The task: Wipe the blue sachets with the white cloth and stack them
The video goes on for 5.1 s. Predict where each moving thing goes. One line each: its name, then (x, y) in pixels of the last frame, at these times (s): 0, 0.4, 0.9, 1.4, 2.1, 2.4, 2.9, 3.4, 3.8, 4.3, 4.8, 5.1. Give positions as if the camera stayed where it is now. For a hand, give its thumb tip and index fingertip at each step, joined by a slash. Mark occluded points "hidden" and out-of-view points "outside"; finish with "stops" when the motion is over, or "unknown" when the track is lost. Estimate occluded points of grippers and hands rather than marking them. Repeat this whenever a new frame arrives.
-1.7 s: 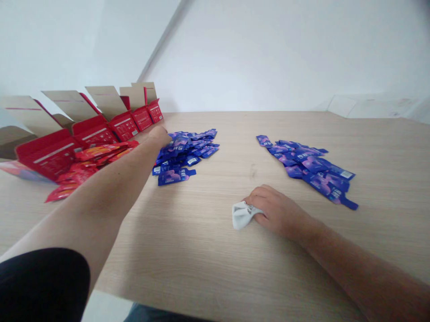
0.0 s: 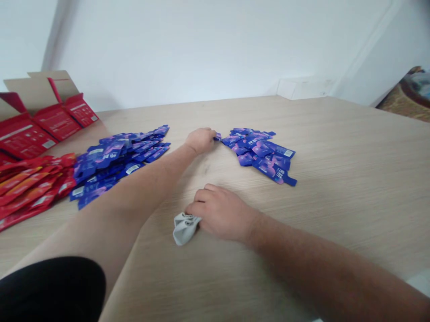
white cloth: (185, 227) (187, 238) (188, 231) (197, 209) (199, 206) (195, 217) (185, 240) (172, 280) (176, 277) (188, 241) (181, 266) (184, 253)
blue sachet: (217, 137) (163, 182) (153, 250) (153, 260) (146, 269) (143, 268) (141, 269) (138, 261) (139, 258) (143, 263) (139, 257) (141, 257)
left hand: (213, 139)/(214, 138) (171, 160)/(175, 162) (194, 195)/(199, 191) (184, 229)/(179, 226) (180, 231)/(183, 235) (179, 227)/(181, 231) (182, 230)/(182, 232) stops
right hand: (198, 216)/(190, 214) (200, 228)/(193, 227) (203, 226)/(195, 227) (208, 211)/(207, 209) (209, 211)/(206, 209) (207, 216)/(202, 214) (197, 231)/(189, 230) (187, 250)/(175, 252) (188, 251)/(177, 252) (199, 234)/(187, 234) (194, 242)/(183, 243) (195, 239)/(185, 239)

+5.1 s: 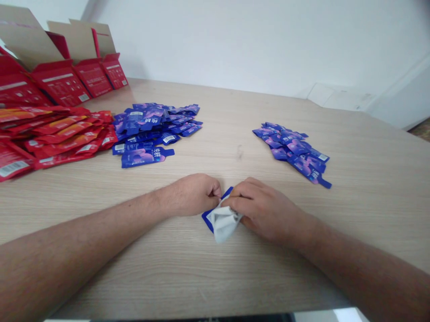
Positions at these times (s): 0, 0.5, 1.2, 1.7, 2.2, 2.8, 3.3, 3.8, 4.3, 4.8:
white cloth: (225, 222) (223, 231) (222, 235) (226, 213) (223, 234) (226, 217) (223, 235) (227, 213) (223, 227) (223, 226)

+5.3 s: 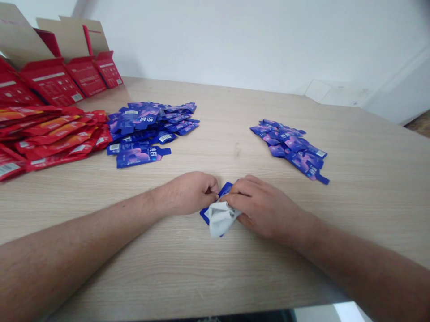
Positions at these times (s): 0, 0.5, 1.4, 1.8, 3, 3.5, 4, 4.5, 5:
white cloth: (222, 217) (218, 237) (223, 213) (223, 213) (221, 222) (225, 211) (220, 234) (224, 211) (221, 223)
right hand: (235, 213)/(225, 209) (232, 221)/(220, 218) (236, 211)/(226, 207) (237, 209)/(228, 205) (236, 213)/(226, 209) (239, 208)/(229, 204) (234, 218)/(223, 215) (238, 209)/(230, 205) (236, 213)/(227, 208)

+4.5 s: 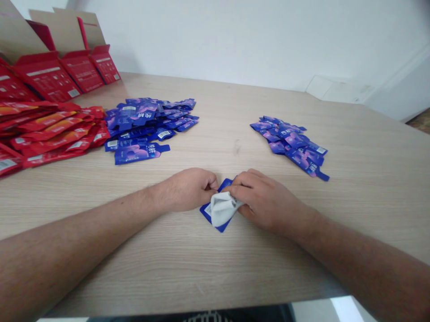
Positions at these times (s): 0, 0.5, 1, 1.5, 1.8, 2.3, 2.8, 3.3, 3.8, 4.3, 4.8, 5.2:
white cloth: (223, 207) (220, 219) (224, 203) (223, 209) (224, 204) (221, 216) (224, 203) (219, 225) (225, 202) (219, 223) (224, 206) (222, 208)
blue sachet: (219, 207) (219, 200) (220, 207) (219, 206) (219, 207) (219, 199) (219, 207) (219, 198) (219, 207) (220, 197) (220, 206) (220, 203)

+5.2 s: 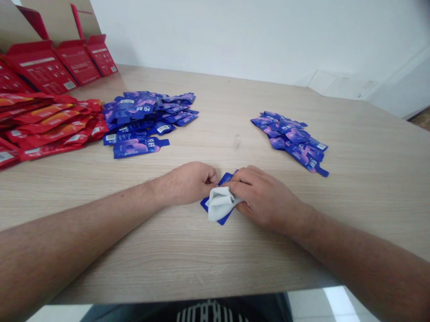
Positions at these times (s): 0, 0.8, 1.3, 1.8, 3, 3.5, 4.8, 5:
white cloth: (221, 202) (216, 217) (222, 202) (255, 146) (250, 152) (234, 182) (227, 201) (220, 225)
blue sachet: (220, 197) (221, 188) (219, 196) (218, 141) (219, 191) (222, 202) (222, 190) (223, 188)
left hand: (213, 189)/(213, 194) (216, 188)/(214, 193) (213, 189)/(213, 194) (199, 157)/(198, 159) (212, 181)/(209, 185) (212, 190)/(213, 193) (215, 185)/(214, 191) (216, 185)/(216, 192)
right hand: (235, 201)/(228, 197) (233, 204)/(222, 198) (234, 195)/(225, 192) (256, 152)/(254, 148) (251, 161)/(251, 156) (248, 184)/(242, 180) (236, 196)/(224, 193) (232, 210)/(220, 211)

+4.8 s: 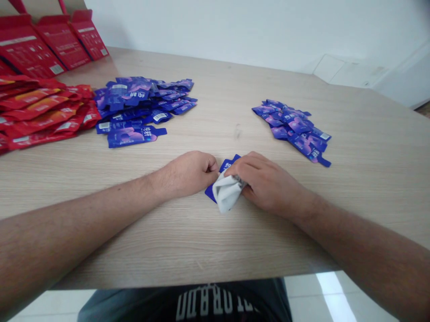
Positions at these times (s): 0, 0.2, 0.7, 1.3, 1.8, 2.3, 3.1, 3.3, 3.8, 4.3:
white cloth: (227, 191) (219, 215) (227, 191) (224, 196) (223, 200) (229, 191) (233, 180) (229, 191) (229, 189) (224, 204)
right hand: (235, 186)/(224, 183) (231, 200)/(220, 201) (237, 188)/(223, 187) (233, 192)/(221, 192) (232, 191)/(221, 192) (244, 180)/(228, 179) (244, 176)/(232, 174) (241, 182)/(227, 179) (239, 183)/(228, 182) (234, 193)/(223, 191)

